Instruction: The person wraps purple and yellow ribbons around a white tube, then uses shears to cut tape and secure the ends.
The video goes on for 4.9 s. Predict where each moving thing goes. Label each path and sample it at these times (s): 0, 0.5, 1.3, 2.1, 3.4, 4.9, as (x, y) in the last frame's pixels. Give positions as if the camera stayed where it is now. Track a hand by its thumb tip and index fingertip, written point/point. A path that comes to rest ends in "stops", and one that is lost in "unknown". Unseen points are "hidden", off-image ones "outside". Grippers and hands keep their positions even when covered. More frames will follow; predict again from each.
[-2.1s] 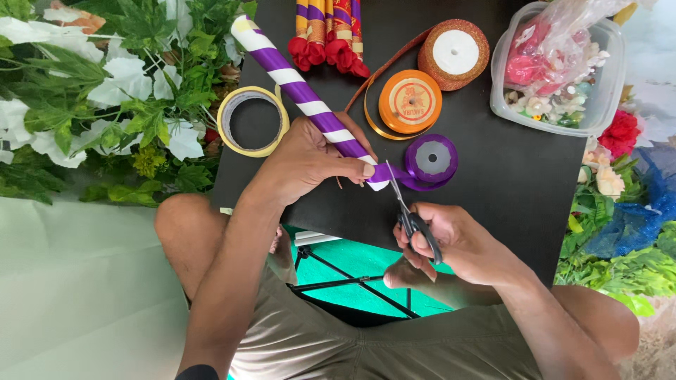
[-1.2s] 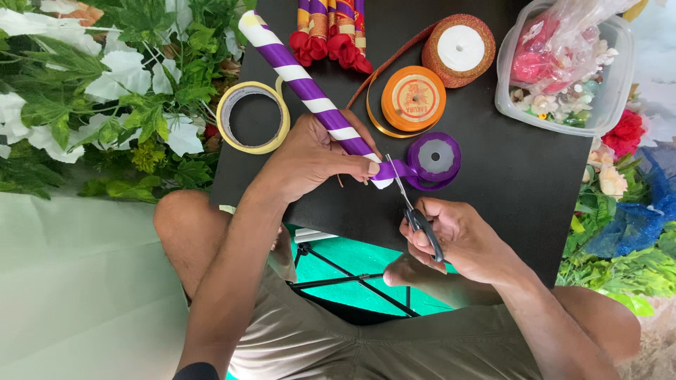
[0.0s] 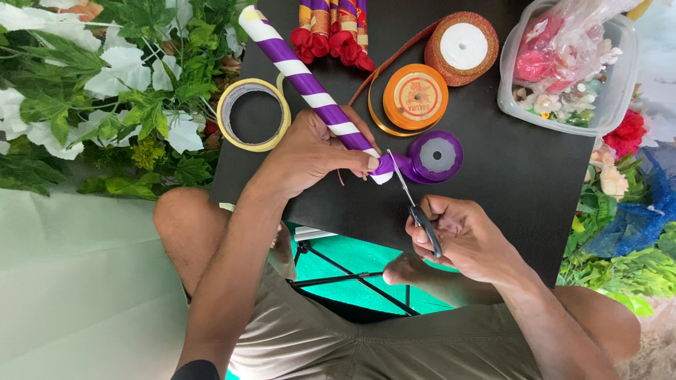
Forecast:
white tube wrapped in purple ribbon: (316, 95) (318, 95) (320, 97) (323, 98) (325, 99) (328, 100)
black-handled scissors: (414, 206) (418, 205) (417, 206) (424, 206) (423, 205) (438, 198)
left hand: (378, 173)/(375, 145) (378, 173)/(377, 145) (378, 176)/(377, 147) (381, 176)/(378, 148) (384, 178)/(380, 155) (383, 182)/(379, 161)
right hand: (410, 230)/(420, 239) (416, 226)/(423, 238) (414, 226)/(429, 237) (435, 222)/(430, 241) (437, 218)/(428, 241) (457, 216)/(437, 236)

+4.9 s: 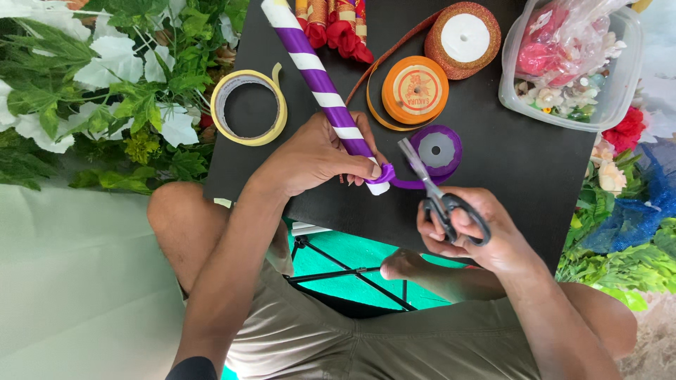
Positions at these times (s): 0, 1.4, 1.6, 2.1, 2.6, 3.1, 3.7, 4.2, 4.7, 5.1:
white tube wrapped in purple ribbon: (325, 93) (303, 104) (307, 104) (320, 110) (325, 123) (326, 130) (323, 135) (326, 126) (303, 114) (122, 96)
black-handled scissors: (438, 195) (509, 167) stops
left hand: (382, 178)/(378, 156) (392, 158)/(372, 136) (393, 159)/(373, 137) (404, 172)/(394, 146) (412, 182)/(406, 153) (413, 190)/(413, 162) (406, 200)/(412, 169) (407, 198)/(412, 159) (388, 179)/(390, 143) (246, 110)/(237, 89)
right hand: (456, 212)/(436, 233) (497, 186)/(532, 177) (506, 179)/(533, 173) (405, 181)/(412, 163) (419, 179)/(422, 174) (418, 183)/(423, 178) (412, 192)/(408, 183) (413, 188)/(418, 174) (405, 168)/(405, 154) (281, 234)/(283, 232)

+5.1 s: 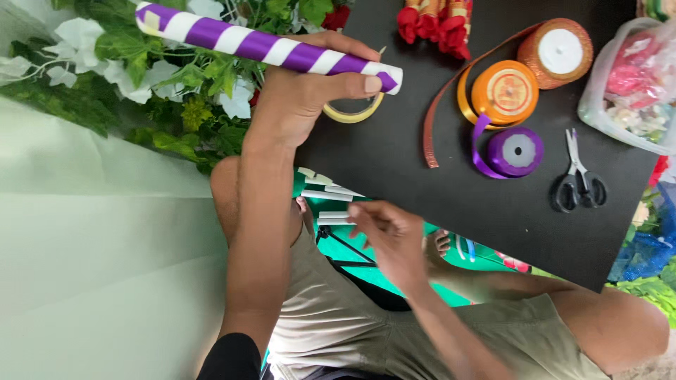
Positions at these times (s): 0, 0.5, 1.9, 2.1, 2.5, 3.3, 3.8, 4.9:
white tube wrapped in purple ribbon: (269, 50) (252, 55) (368, 87) (383, 95) (396, 95) (401, 100) (403, 97) (411, 101)
small piece of masking tape: (322, 179) (314, 181) (475, 160) (481, 152) (492, 148) (502, 143) stops
left hand: (378, 83)/(372, 62) (362, 87)/(356, 68) (452, 146)/(450, 128) (464, 151)/(461, 133) (475, 153)/(472, 132) (474, 161)/(479, 131) (475, 158)/(480, 128) (489, 140)/(485, 125)
right hand: (353, 212)/(350, 211) (326, 187)/(321, 191) (474, 167)/(483, 168) (474, 160)/(482, 160) (480, 158)/(491, 154) (481, 154)/(498, 141) (496, 147)/(498, 139) (486, 152)/(484, 136)

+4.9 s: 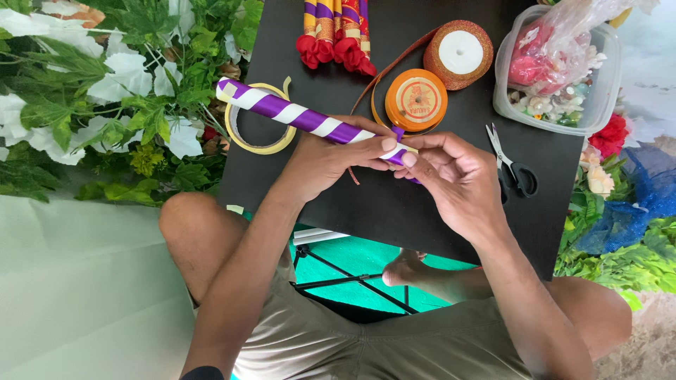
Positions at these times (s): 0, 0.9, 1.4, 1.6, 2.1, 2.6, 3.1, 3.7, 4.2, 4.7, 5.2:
white tube wrapped in purple ribbon: (317, 123) (237, 93) (268, 96) (282, 97) (349, 129) (353, 132) (372, 158) (378, 165) (384, 170) (386, 172) (389, 182)
purple ribbon spool: hidden (425, 161) (459, 157) (472, 148) (469, 160) stops
yellow-orange ribbon spool: (416, 100) (416, 100) (416, 100) (416, 100) (416, 100) (407, 113) stops
small piece of masking tape: (405, 151) (300, 176) (308, 189) (314, 195) hidden hidden hidden hidden hidden hidden hidden
left hand: (395, 151)/(395, 134) (207, 47)/(249, 108) (246, 50)/(284, 111) (264, 54)/(300, 114) (346, 85)/(368, 140) (361, 94)/(383, 117) (375, 107)/(419, 139) (411, 139)/(410, 153) (411, 133)/(419, 155) (413, 140)/(423, 142) (417, 150)/(430, 145)
right hand: (402, 161)/(401, 143) (388, 178)/(412, 151) (436, 162)/(456, 139) (441, 152)/(477, 124) (394, 139)/(401, 128) (409, 166)/(414, 165) (433, 167)/(445, 153) (416, 159)/(416, 155) (421, 157)/(418, 153) (445, 149)/(444, 144) (443, 155)/(446, 153)

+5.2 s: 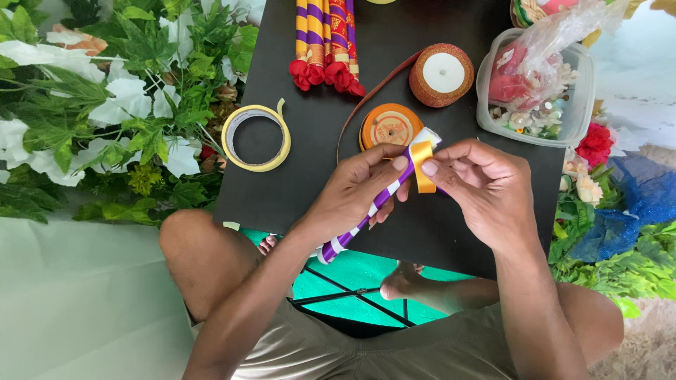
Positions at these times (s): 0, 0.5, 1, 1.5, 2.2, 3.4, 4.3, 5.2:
white tube wrapped in purple ribbon: (379, 195) (376, 195) (375, 200) (374, 198) (372, 200) (370, 207) stops
left hand: (404, 164)/(417, 159) (403, 166)/(418, 152) (414, 186)/(409, 154) (413, 174)/(415, 152) (409, 178)/(412, 156) (408, 176)/(413, 190) (409, 169)/(414, 187) (406, 161)/(399, 201)
right hand: (430, 168)/(433, 166) (425, 181)/(428, 175) (430, 168)/(430, 168) (427, 168)/(427, 170) (428, 171)/(428, 173) (424, 177)/(425, 183) stops

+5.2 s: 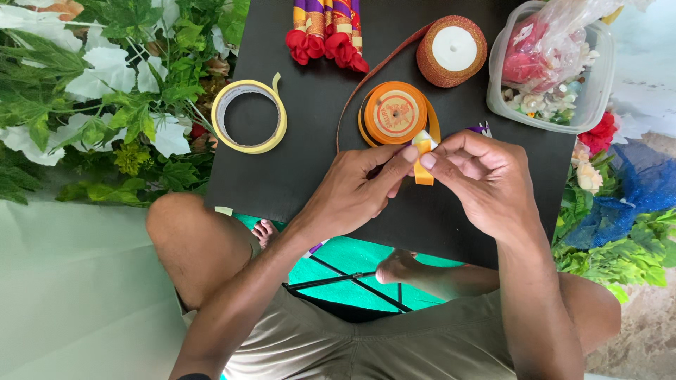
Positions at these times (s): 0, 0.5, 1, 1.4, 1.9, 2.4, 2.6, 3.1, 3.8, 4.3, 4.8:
white tube wrapped in purple ribbon: (370, 193) (369, 193) (325, 170) (265, 160) (226, 158) (241, 156) (244, 159) (255, 167) (342, 194) stops
yellow-orange ribbon spool: (396, 113) (397, 114) (381, 118) (350, 137) (321, 143) (336, 135) (340, 132) (356, 128) (405, 122) (402, 115) (402, 116)
small piece of masking tape: (223, 210) (223, 210) (223, 210) hidden hidden hidden hidden (265, 261) (440, 180) (423, 168) (423, 166)
left hand: (414, 147)/(403, 189) (416, 151)/(403, 185) (361, 121)/(359, 155) (273, 104)/(298, 139) (223, 99)/(253, 141) (250, 97)/(256, 146) (254, 100)/(263, 149) (273, 111)/(280, 157) (411, 179)/(397, 190) (412, 178)/(396, 191) (415, 178)/(402, 191)
right hand: (429, 159)/(430, 164) (428, 160)/(430, 166) (428, 164)/(435, 177) (271, 243)/(269, 240) (250, 219)/(243, 219) (254, 229)/(249, 234) (254, 233)/(246, 227) (285, 259)/(289, 264) (444, 177)/(438, 164) (428, 174)/(427, 167) (429, 179)/(433, 166)

